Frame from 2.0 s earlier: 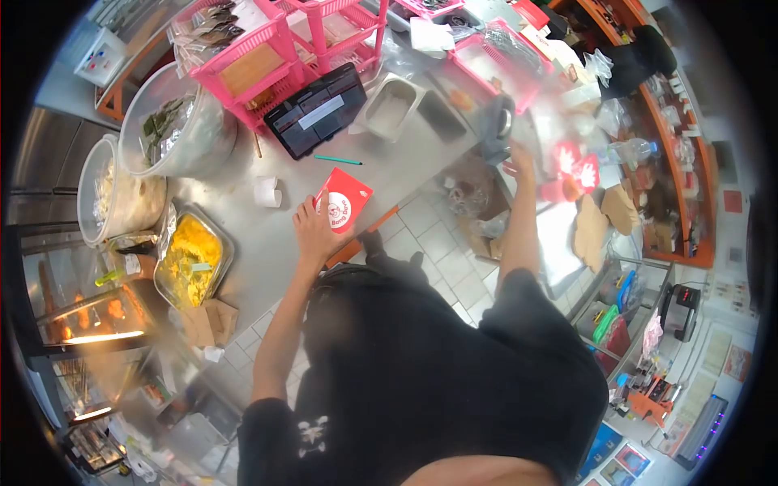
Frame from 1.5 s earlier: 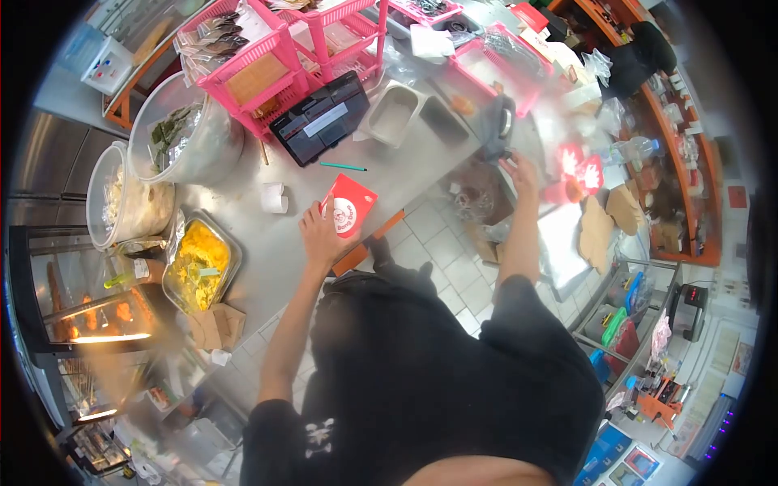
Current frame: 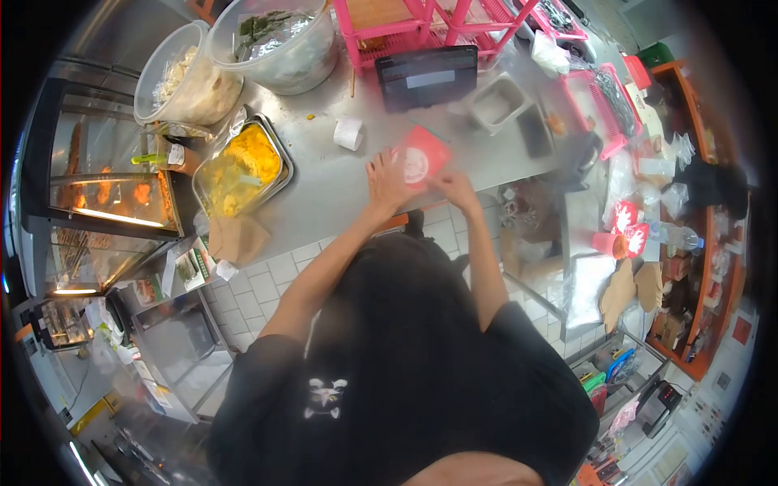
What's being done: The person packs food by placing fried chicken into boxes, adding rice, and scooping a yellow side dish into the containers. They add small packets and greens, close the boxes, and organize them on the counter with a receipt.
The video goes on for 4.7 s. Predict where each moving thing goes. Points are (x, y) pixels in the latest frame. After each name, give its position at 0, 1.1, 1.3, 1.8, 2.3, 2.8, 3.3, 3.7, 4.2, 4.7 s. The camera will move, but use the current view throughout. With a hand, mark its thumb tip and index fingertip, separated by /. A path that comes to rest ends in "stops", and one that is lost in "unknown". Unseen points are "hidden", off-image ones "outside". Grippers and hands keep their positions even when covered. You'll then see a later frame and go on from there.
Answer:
red takeaway box with round logo: (417, 160) (372, 195) stops
brown kraft paper box: (239, 237) (237, 239) (245, 237) (371, 174) (400, 161) stops
clear packet of greens: hidden (187, 270) (187, 270) (187, 270) (187, 270) (187, 266) (233, 250) (220, 256) (212, 257) (338, 212)
small white box with orange print: (192, 267) (192, 267) (192, 267) (192, 267) (192, 267) (196, 263) (242, 249) (226, 254) (210, 255) (218, 258)
left hand: (426, 185)/(403, 148) (213, 244)/(208, 249) (235, 240)/(242, 237) (363, 176)/(362, 165) (229, 277)/(234, 275) (190, 266)/(193, 261) (237, 253)/(236, 255) (226, 251)/(211, 254) (222, 254)/(206, 247) (341, 206)/(341, 198)
right hand: (427, 180)/(435, 191) (281, 216)/(288, 202) (248, 236)/(259, 219) (381, 181)/(387, 162) (401, 159)/(417, 139) (199, 282)/(202, 248) (257, 268)/(255, 230) (228, 252)/(227, 227) (221, 248)/(219, 236) (362, 199)/(369, 180)

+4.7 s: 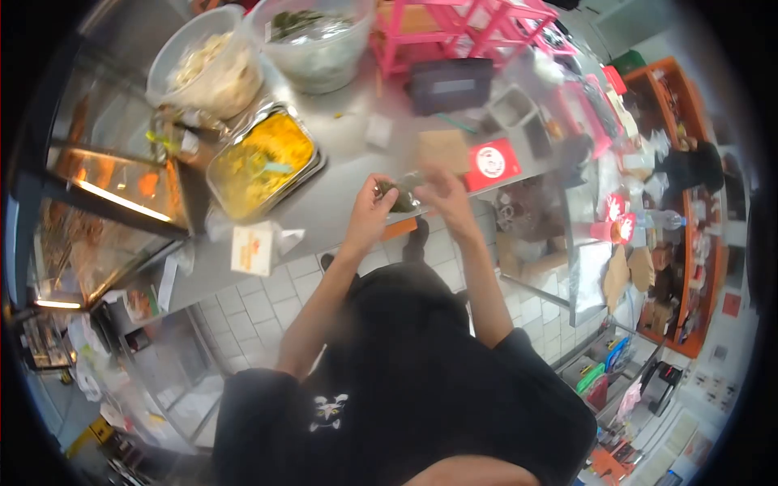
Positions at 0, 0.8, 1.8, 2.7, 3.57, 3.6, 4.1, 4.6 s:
clear packet of greens: (399, 194) (562, 212) (566, 205) (565, 197) (548, 198) (549, 199) (549, 190) (353, 171)
left hand: (397, 191)/(396, 183) (563, 201)/(569, 200) (576, 194)/(574, 192) (579, 191)/(580, 186) (556, 197)/(554, 191) (556, 196)/(554, 190) (547, 185)/(548, 175) (336, 180)/(314, 172)
right hand: (421, 182)/(424, 166) (577, 169)/(574, 176) (575, 213)/(569, 213) (580, 177)/(570, 180) (566, 187)/(564, 190) (568, 187)/(565, 189) (559, 182)/(558, 180) (580, 171)/(576, 174)

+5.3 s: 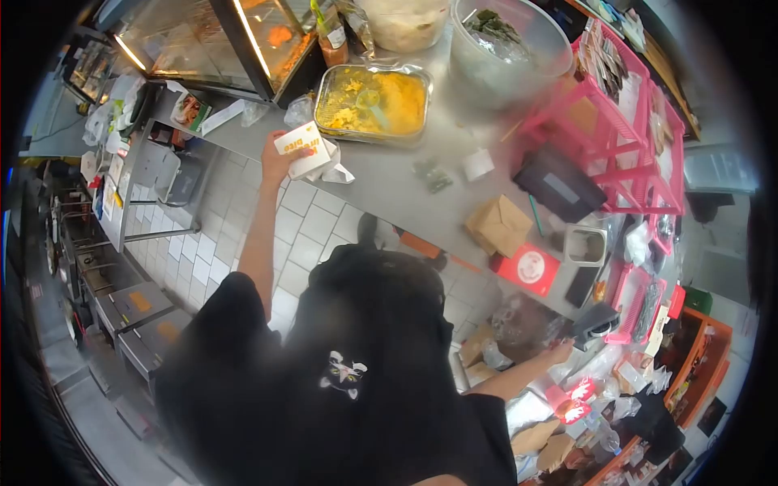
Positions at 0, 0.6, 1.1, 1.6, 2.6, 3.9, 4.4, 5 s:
small white box with orange print: (301, 149) (309, 151) (311, 152) (312, 153) (388, 239) (393, 173) stops
small white box with orange print: hidden hidden hidden hidden (285, 156) (297, 138) (321, 117) (452, 221)
left hand: (309, 149)/(287, 135) (299, 140)/(292, 141) (298, 135)/(299, 136) (297, 134)/(297, 131) (377, 260)/(392, 237) (290, 138)/(282, 126) (312, 102)/(322, 97) (451, 220)/(458, 194)
right hand: (573, 337)/(567, 338) (352, 137)/(353, 135) (326, 121)/(329, 127) (330, 123)/(329, 129) (387, 232)/(376, 215) (564, 304)/(568, 305) (587, 336)/(582, 335) (568, 321)/(565, 321)

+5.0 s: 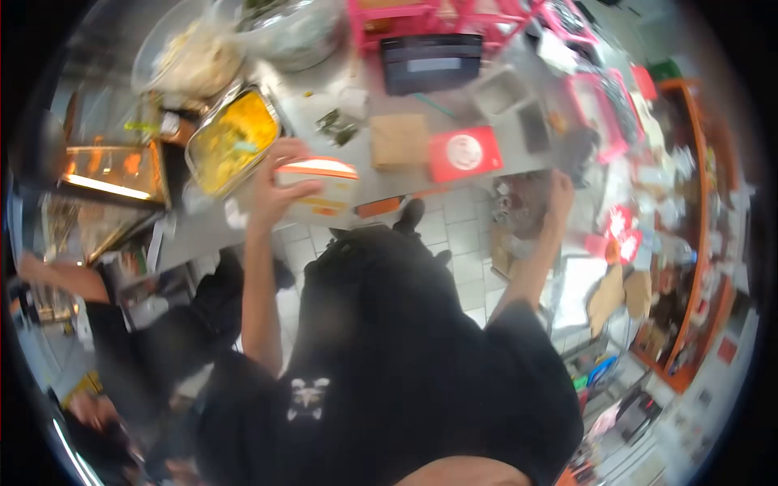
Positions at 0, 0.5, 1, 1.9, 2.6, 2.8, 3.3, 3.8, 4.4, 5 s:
small white box with orange print: (316, 186) (331, 247) (272, 269) (272, 172) stops
left hand: (319, 185)/(306, 160) (345, 255)/(336, 226) (239, 221)/(242, 209) (254, 182)/(250, 174) (241, 208)/(235, 205) (177, 251)/(176, 253) (138, 273)/(137, 281) (163, 271)/(159, 266) (181, 269)/(173, 262) (182, 267)/(174, 261)
right hand: (546, 171)/(544, 173) (349, 237)/(357, 216) (295, 258)/(291, 211) (307, 140)/(317, 123) (323, 135)/(328, 111) (328, 120)/(336, 103) (170, 253)/(173, 244) (168, 256)/(161, 252) stops

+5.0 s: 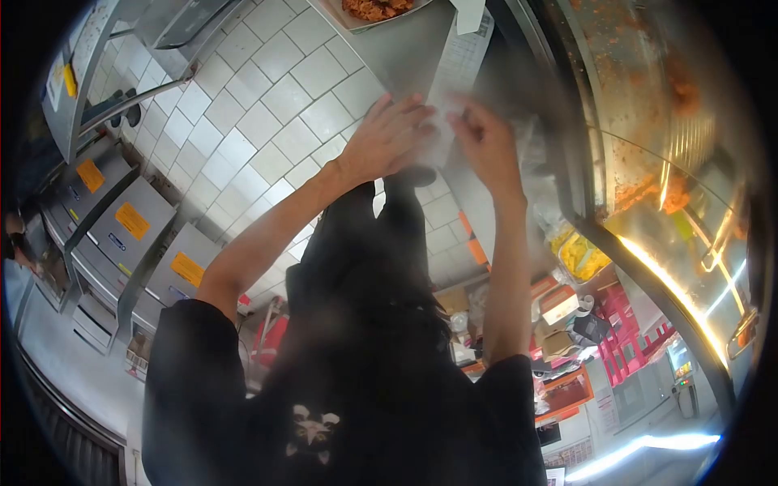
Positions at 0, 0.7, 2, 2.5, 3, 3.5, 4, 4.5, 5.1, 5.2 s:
long printed box of fried chicken: (379, 10) outside (502, 264) (498, 257) (508, 247) (504, 245) (502, 248) (496, 241) (489, 227) (488, 226)
long white paper receipt: (456, 83) (473, 104) stops
left hand: (417, 147)/(431, 131) outside (462, 319)/(493, 314) (475, 255)/(493, 272) (514, 228)/(520, 218) (517, 243)/(514, 218) (536, 255)/(546, 243) (524, 253)/(531, 244) (527, 242)/(528, 230) (527, 242)/(528, 229)
right hand: (453, 119)/(447, 100) (429, 43)/(443, 26) (445, 306)/(460, 286) (507, 278)/(513, 272) (512, 296)/(517, 296) (510, 294)/(510, 285) (532, 272)/(533, 269) (551, 354)/(551, 350) (526, 370)/(524, 366) (523, 370)/(524, 367)

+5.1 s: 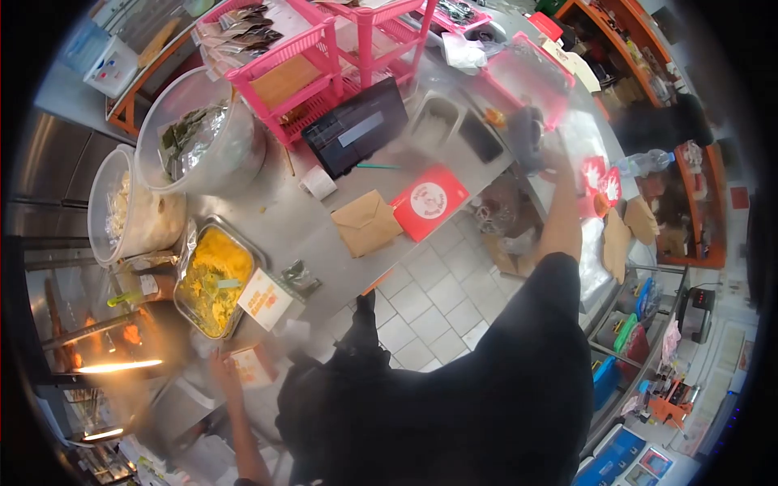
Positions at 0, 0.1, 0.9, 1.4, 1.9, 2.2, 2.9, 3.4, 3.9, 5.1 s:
right hand: (543, 152)/(541, 153) (543, 158)/(543, 154) (273, 336)/(258, 317) (240, 349)/(232, 340) (232, 337)/(233, 330) (233, 354)/(238, 347) (234, 361)/(233, 356) (235, 345)/(238, 339) (505, 320)/(509, 320) (522, 180)/(524, 185)

